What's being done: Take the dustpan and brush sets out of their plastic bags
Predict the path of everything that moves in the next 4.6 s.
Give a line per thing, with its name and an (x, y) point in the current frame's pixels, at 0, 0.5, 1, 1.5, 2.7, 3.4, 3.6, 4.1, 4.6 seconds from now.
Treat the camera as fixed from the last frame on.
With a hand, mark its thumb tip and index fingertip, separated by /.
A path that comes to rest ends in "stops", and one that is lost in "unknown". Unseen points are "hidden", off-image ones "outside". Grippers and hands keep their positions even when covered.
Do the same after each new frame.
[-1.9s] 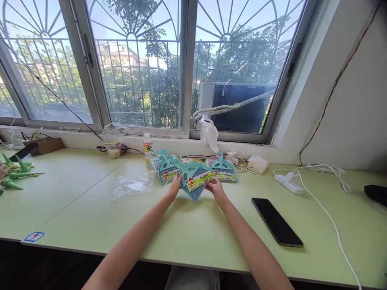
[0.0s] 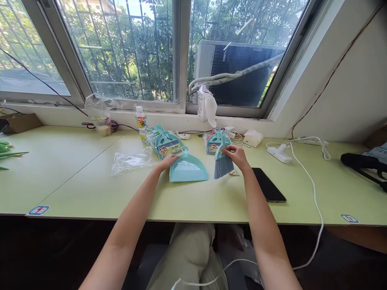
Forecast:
teal dustpan: (188, 168) (189, 170) (193, 169) (211, 179) (211, 181) (197, 158) (193, 154) (193, 155) (196, 157)
teal hand brush: (222, 160) (220, 173) (222, 165) (211, 178) (211, 180) (197, 158) (194, 154) stops
yellow label card: (233, 172) (233, 172) (233, 172) (233, 172) (233, 172) (229, 159) (230, 163) (214, 161) (203, 160)
left hand: (181, 156)/(180, 159) (181, 159)/(181, 161) (186, 162)/(182, 163) (194, 168)/(196, 161) (192, 166)/(198, 166) (194, 161)/(191, 156) (191, 159)/(187, 154) (193, 160)/(187, 152) (198, 165)/(193, 154)
right hand: (220, 149)/(224, 153) (217, 164)/(222, 164) (218, 158)/(221, 158) (205, 167)/(209, 167) (202, 172)/(205, 171) (226, 156)/(226, 156) (226, 164)/(231, 160) (213, 157)/(215, 156) (206, 154)/(210, 152)

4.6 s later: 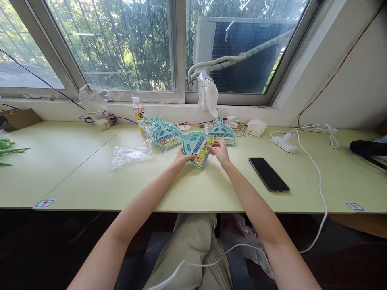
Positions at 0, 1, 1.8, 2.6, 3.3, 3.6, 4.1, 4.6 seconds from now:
teal dustpan: (196, 148) (199, 141) (205, 137) (203, 141) (202, 139) (201, 140) (196, 142) (195, 139)
teal hand brush: (195, 147) (198, 141) (204, 135) (201, 140) (200, 137) (200, 139) (195, 141) (194, 138)
yellow label card: (203, 151) (207, 142) (212, 138) (208, 142) (207, 139) (206, 141) (203, 143) (202, 141)
clear plastic bag: (132, 155) (131, 155) (158, 126) (161, 133) (163, 135) (163, 136) (165, 134) (172, 130)
left hand: (198, 156)/(193, 145) (141, 154)/(147, 151) (148, 132)/(151, 129) (166, 142)/(170, 139) (176, 143)/(179, 138) (175, 142)/(178, 138) (177, 144)/(182, 139) (170, 142)/(165, 134)

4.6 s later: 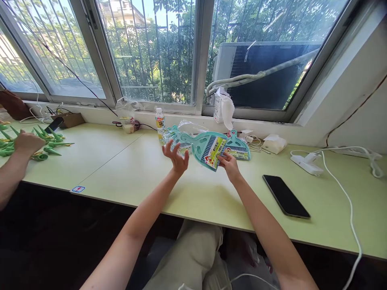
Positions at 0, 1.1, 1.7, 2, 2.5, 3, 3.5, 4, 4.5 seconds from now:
teal dustpan: (208, 149) (211, 146) (209, 148) (216, 149) (217, 150) (214, 147) (220, 144) (214, 150) (214, 150)
teal hand brush: (207, 147) (210, 144) (208, 146) (215, 148) (217, 149) (213, 146) (219, 143) (214, 148) (214, 148)
yellow label card: (214, 151) (218, 151) (215, 153) (219, 158) (220, 160) (218, 154) (224, 151) (216, 155) (214, 155)
clear plastic bag: (188, 139) (204, 138) (205, 141) (214, 143) (217, 145) (214, 142) (218, 141) (209, 144) (209, 144)
left hand: (185, 149)/(181, 142) (209, 155)/(212, 155) (211, 160)/(205, 152) (212, 163)/(205, 149) (213, 164)/(207, 149) (208, 158)/(202, 148) (213, 160)/(198, 147) (210, 160)/(214, 157) (207, 162)/(207, 162)
right hand: (217, 156)/(218, 153) (220, 154)/(220, 151) (217, 156)/(218, 153) (225, 152)/(226, 152) (227, 152)/(228, 151) (219, 156)/(222, 152) (223, 153)/(229, 151) (214, 156)/(219, 153) (214, 157)/(219, 153)

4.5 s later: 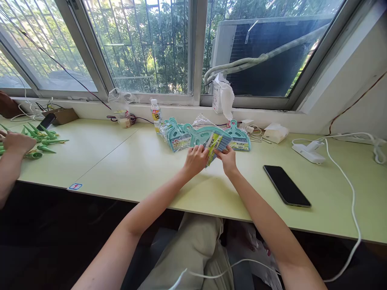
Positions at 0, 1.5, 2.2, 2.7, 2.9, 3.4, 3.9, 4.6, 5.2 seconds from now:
teal dustpan: (213, 142) (213, 140) (213, 137) (211, 138) (211, 138) (201, 136) (204, 146) (206, 143) (212, 146)
teal hand brush: (212, 140) (213, 139) (213, 136) (210, 137) (211, 137) (200, 135) (204, 145) (206, 143) (212, 145)
yellow label card: (213, 147) (218, 144) (217, 144) (215, 145) (215, 146) (204, 144) (206, 150) (208, 149) (213, 152)
clear plastic bag: (207, 135) (210, 136) (213, 137) (211, 140) (211, 142) (202, 140) (205, 147) (207, 145) (212, 148)
left hand: (206, 155)/(206, 154) (206, 156)/(212, 151) (209, 151)/(211, 148) (208, 149)/(208, 147) (209, 151)/(208, 148) (196, 146)/(197, 144) (198, 152)/(199, 151) (200, 156)/(198, 151) (202, 148)/(199, 142)
right hand: (213, 149)/(217, 145) (217, 148)/(222, 145) (220, 146)/(224, 142) (218, 147)/(223, 144) (218, 148)/(222, 144) (223, 146)/(219, 144) (222, 145)/(222, 146) (223, 145)/(222, 145) (224, 147)/(225, 141)

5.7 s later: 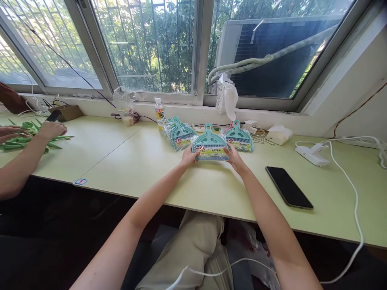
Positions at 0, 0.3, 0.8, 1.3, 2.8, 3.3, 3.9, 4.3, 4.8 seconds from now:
teal dustpan: (210, 146) (215, 145) (214, 143) (190, 136) (184, 133) stops
teal hand brush: (210, 144) (215, 143) (214, 142) (190, 135) (184, 131) stops
yellow label card: (210, 151) (215, 152) (215, 150) (192, 143) (187, 138) stops
clear plastic bag: (210, 147) (215, 147) (214, 145) (190, 138) (184, 134) stops
right hand: (222, 149)/(225, 142) (222, 154)/(228, 144) (221, 154)/(225, 148) (199, 143)/(202, 139) (197, 140)/(196, 139) (197, 140)/(195, 136) (238, 141)/(239, 140) (247, 148)/(252, 147) (249, 153)/(250, 151)

